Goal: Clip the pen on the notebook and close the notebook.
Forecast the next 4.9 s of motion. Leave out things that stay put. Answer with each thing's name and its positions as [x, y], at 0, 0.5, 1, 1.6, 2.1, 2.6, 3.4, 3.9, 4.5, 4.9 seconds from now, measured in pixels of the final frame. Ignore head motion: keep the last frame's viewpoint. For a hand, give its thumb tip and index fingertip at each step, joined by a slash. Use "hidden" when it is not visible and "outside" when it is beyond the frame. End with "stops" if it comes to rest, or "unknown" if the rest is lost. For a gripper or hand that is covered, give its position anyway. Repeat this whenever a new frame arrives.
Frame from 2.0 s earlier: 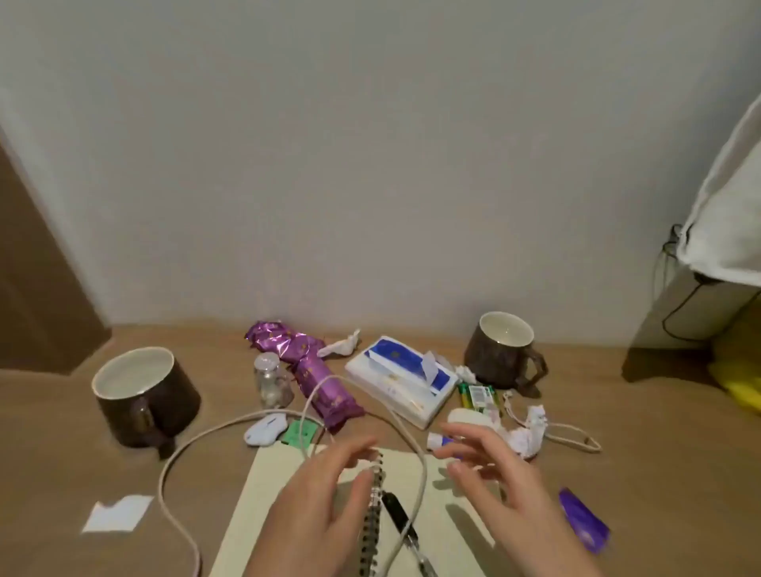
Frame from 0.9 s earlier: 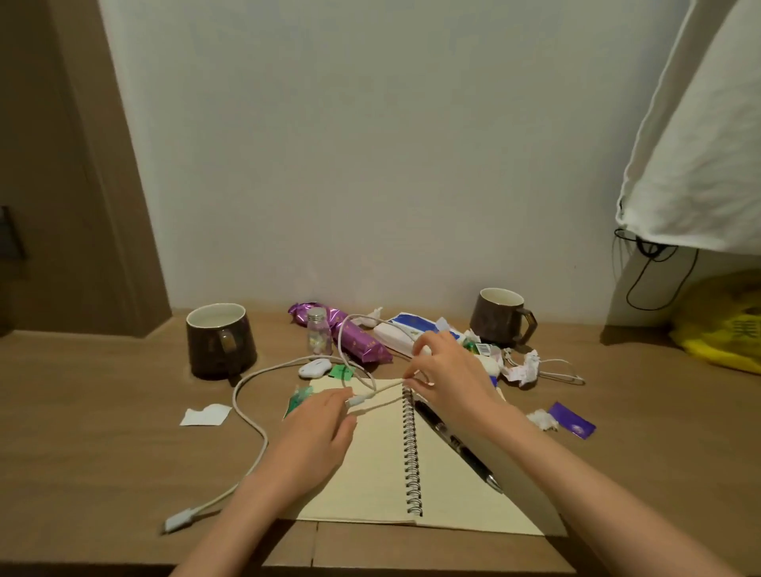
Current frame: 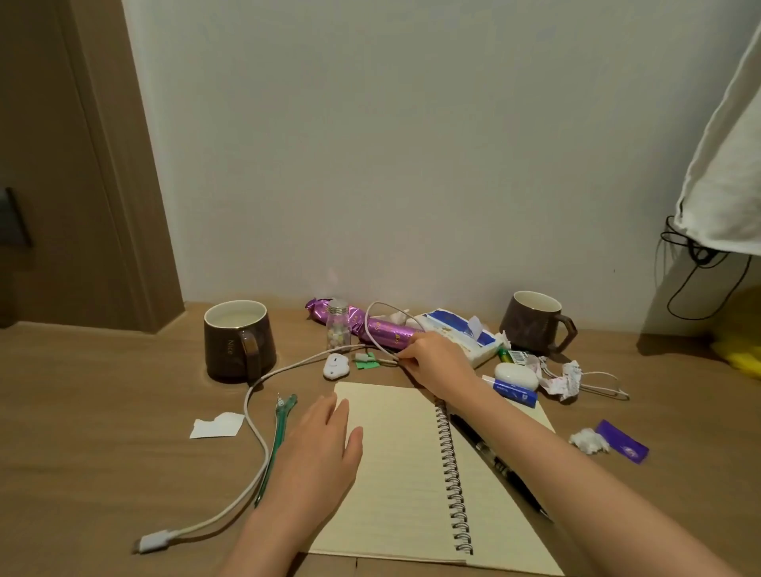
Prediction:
black pen: [497, 464] [497, 464] [499, 450] [545, 427] [495, 412] [477, 410] [475, 430] [479, 448] [488, 460] [509, 510]
left hand: [360, 416]/[349, 382] [364, 422]/[371, 390] [464, 466]/[471, 433] [466, 417]/[455, 395] [471, 417]/[462, 398] [441, 397]/[444, 423] [437, 392]/[434, 412] [435, 389]/[436, 409] [434, 388]/[435, 389] [440, 441]/[438, 406]
right hand: [400, 355]/[393, 357] [427, 369]/[412, 349] [495, 451]/[500, 446] [528, 397]/[518, 402] [480, 387]/[475, 378] [462, 389]/[457, 380] [453, 418]/[454, 395] [449, 436]/[453, 412] [447, 438]/[450, 416] [478, 438]/[461, 405]

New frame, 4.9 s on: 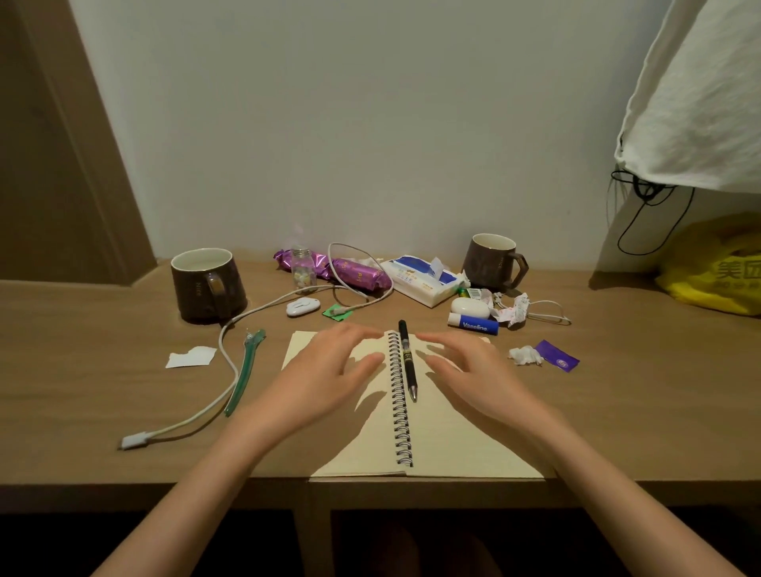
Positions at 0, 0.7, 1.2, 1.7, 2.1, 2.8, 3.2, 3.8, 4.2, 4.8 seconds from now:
spiral notebook with tan cover: [401, 401] [390, 417] [395, 417] [465, 424] [452, 392] [436, 398] [432, 392] [516, 312] [628, 296] [648, 334]
black pen: [408, 359] [408, 359] [408, 359] [408, 359] [408, 359] [408, 359] [444, 291] [493, 198] [593, 203] [606, 281]
left hand: [385, 352]/[387, 327] [305, 473]/[309, 381] [300, 353]/[300, 327] [458, 381]/[430, 295] [504, 458]/[509, 386] [430, 369]/[410, 327] [409, 339]/[380, 303] [496, 260]/[459, 211] [572, 230]/[551, 209] [634, 340]/[619, 311]
right hand: [425, 355]/[413, 329] [412, 373]/[394, 343] [417, 372]/[404, 333] [500, 359]/[487, 337] [512, 349]/[500, 332] [462, 377]/[465, 346] [460, 376]/[460, 341] [539, 298]/[566, 237] [666, 256]/[689, 226] [660, 307]/[673, 293]

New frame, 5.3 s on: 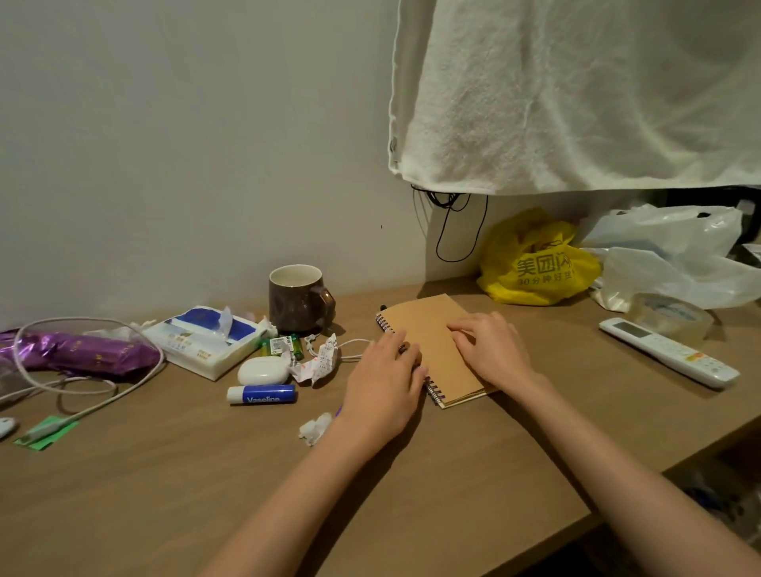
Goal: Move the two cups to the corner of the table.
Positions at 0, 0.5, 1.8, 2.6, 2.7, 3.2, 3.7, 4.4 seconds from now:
spiral notebook with tan cover: [438, 347] [423, 319] stops
black pen: [383, 308] [371, 291] stops
dark brown mug: [297, 299] [297, 299] [297, 299] [291, 294] [288, 282] [137, 258] outside outside
left hand: [428, 358]/[420, 332] [373, 358]/[370, 334] [214, 370]/[216, 330] [207, 379]/[210, 339] [201, 378]/[201, 329] outside outside outside
right hand: [454, 327]/[448, 317] [416, 377]/[420, 337] [335, 300]/[336, 281] [310, 282]/[304, 300] [304, 274]/[302, 286] [174, 244]/[169, 263] outside outside

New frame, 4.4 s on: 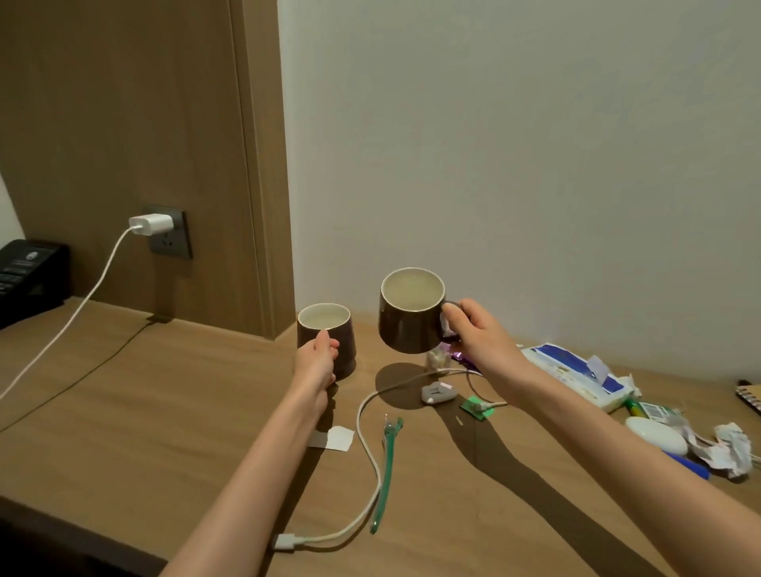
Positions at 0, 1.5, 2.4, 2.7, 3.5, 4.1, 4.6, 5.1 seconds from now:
dark brown mug: [411, 310] [324, 312] [316, 306] [312, 299] [312, 299] [316, 303] stops
dark brown mug: [326, 339] [276, 338] [277, 336] [278, 342] [291, 330] stops
left hand: [322, 333]/[338, 341] [279, 328]/[305, 343] [280, 324]/[282, 344] [242, 351]/[242, 339] [279, 347]/[266, 327] [300, 341]/[262, 322] [296, 339]/[255, 321] [303, 346]/[295, 336]
right hand: [446, 303]/[438, 316] [341, 302]/[335, 310] [338, 290]/[340, 304] [312, 306]/[319, 313] [314, 329]/[311, 337] [348, 303]/[349, 287] [345, 307]/[347, 288] [399, 413]/[371, 414]

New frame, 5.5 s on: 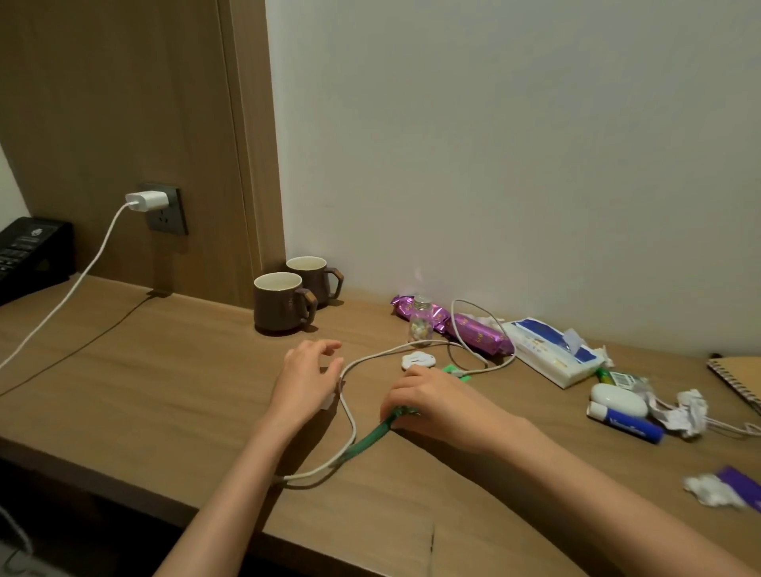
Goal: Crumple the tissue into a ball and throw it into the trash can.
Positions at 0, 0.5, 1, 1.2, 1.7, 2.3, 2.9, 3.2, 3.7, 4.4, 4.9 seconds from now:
long green hair clip: [372, 437] [531, 426] [579, 429] stops
crumpled white tissue: [489, 321] hidden hidden hidden hidden [505, 327] [515, 301] [515, 323] [514, 310] [354, 464] outside
crumpled white tissue: [603, 357] [603, 357] [603, 357] [603, 357] [603, 357] [603, 357] [603, 357] [614, 356] [642, 329] [451, 480] outside
left hand: [343, 353]/[342, 336] [384, 373]/[378, 346] [445, 336]/[446, 324] [507, 346]/[507, 334] [520, 322]/[513, 308] [505, 325]/[496, 330] [515, 303]/[517, 299] [514, 322]/[518, 318] [513, 311]/[515, 306] [348, 461]/[365, 446] outside
right hand: [390, 422]/[379, 412] [555, 428]/[541, 416] [560, 372]/[552, 354] [546, 366]/[557, 366] [584, 374]/[580, 369] [585, 373]/[581, 355] [624, 332]/[605, 323] [616, 364]/[592, 344] [630, 328]/[633, 313] [453, 494]/[449, 464] outside

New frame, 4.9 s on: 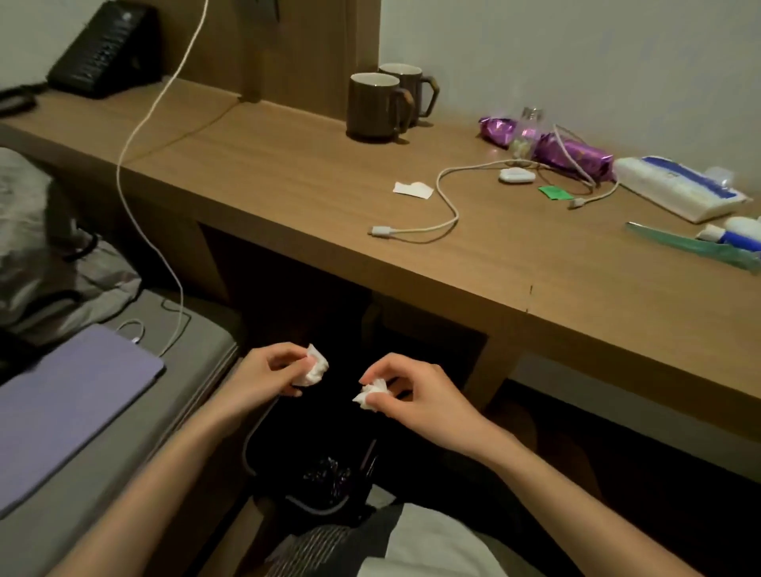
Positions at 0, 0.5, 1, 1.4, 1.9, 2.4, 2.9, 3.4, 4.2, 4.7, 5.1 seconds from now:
crumpled white tissue: [314, 366] [315, 429] hidden hidden hidden hidden hidden hidden hidden hidden hidden
crumpled white tissue: [371, 394] [331, 429] hidden hidden hidden hidden hidden hidden hidden hidden hidden
translucent plastic wrapper: [718, 177] [718, 177] [718, 177] [718, 177] [718, 177] [721, 170] outside [736, 166] [722, 187] [718, 184] [701, 157]
left hand: [313, 359]/[319, 363] [311, 415]/[301, 407] [360, 355]/[373, 344] [547, 188]/[571, 165] [674, 178]/[685, 156] [687, 195]/[690, 174] [740, 134]/[745, 75] [747, 134]/[733, 129] [715, 152]/[723, 141] [710, 146]/[717, 137] [684, 120]/[700, 108]
right hand: [367, 393]/[360, 380] [343, 419]/[347, 396] [403, 363]/[385, 342] [671, 215]/[661, 176] outside [723, 171]/[729, 160] outside [749, 174]/outside outside outside outside

